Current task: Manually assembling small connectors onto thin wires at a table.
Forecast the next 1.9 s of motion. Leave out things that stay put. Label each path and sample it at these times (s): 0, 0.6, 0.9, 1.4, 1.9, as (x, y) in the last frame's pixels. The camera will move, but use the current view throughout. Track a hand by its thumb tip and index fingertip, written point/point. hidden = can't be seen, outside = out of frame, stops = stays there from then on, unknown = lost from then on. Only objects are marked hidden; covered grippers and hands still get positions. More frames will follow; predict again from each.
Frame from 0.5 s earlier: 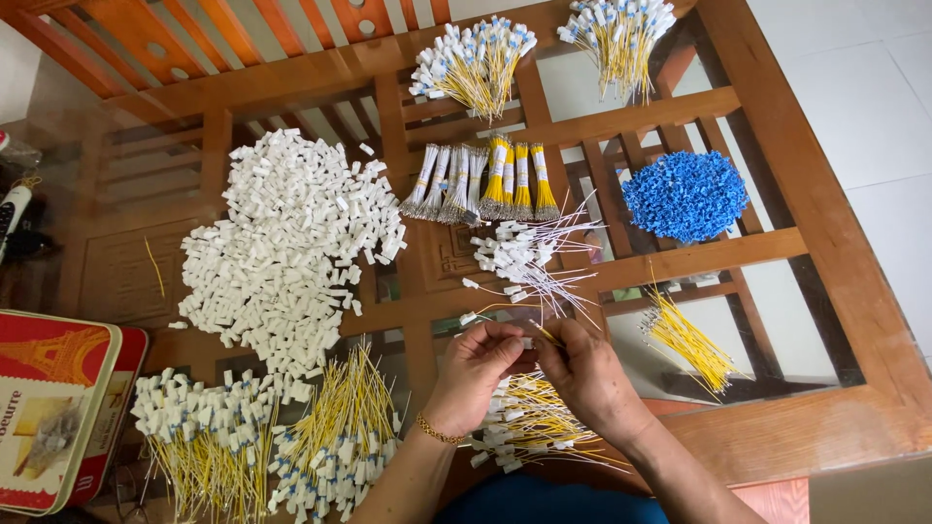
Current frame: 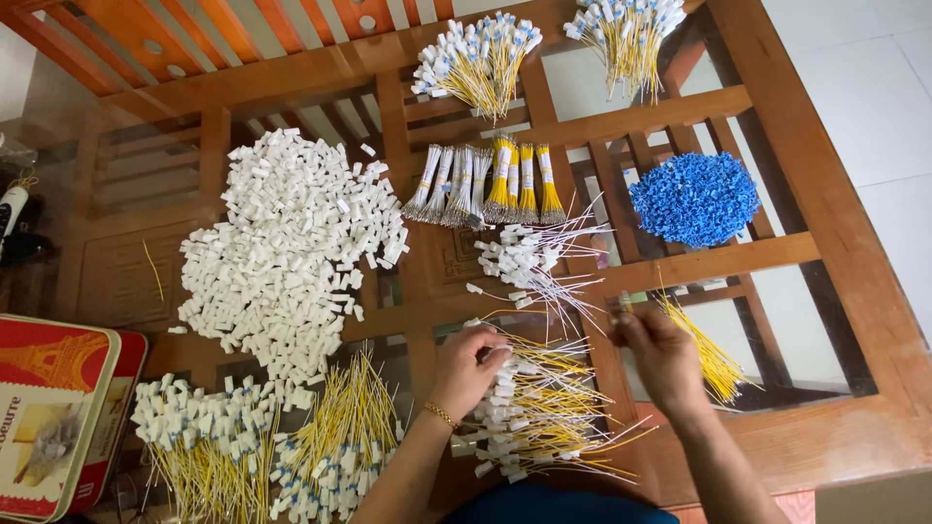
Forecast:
thin yellow wires: (626, 309) (597, 313) (610, 299) (602, 321) (587, 349)
white connector with wire: hidden (479, 252) (489, 236) (527, 317) (539, 344)
left hand: (510, 355)/(506, 346) (471, 258)/(472, 250) (494, 255)/(499, 248) (527, 335)/(533, 312) (533, 347)/(539, 331)
right hand: (622, 325)/(614, 320) (591, 327)/(589, 333) (595, 320)/(594, 321) (595, 342)/(595, 332) (588, 361)/(593, 361)

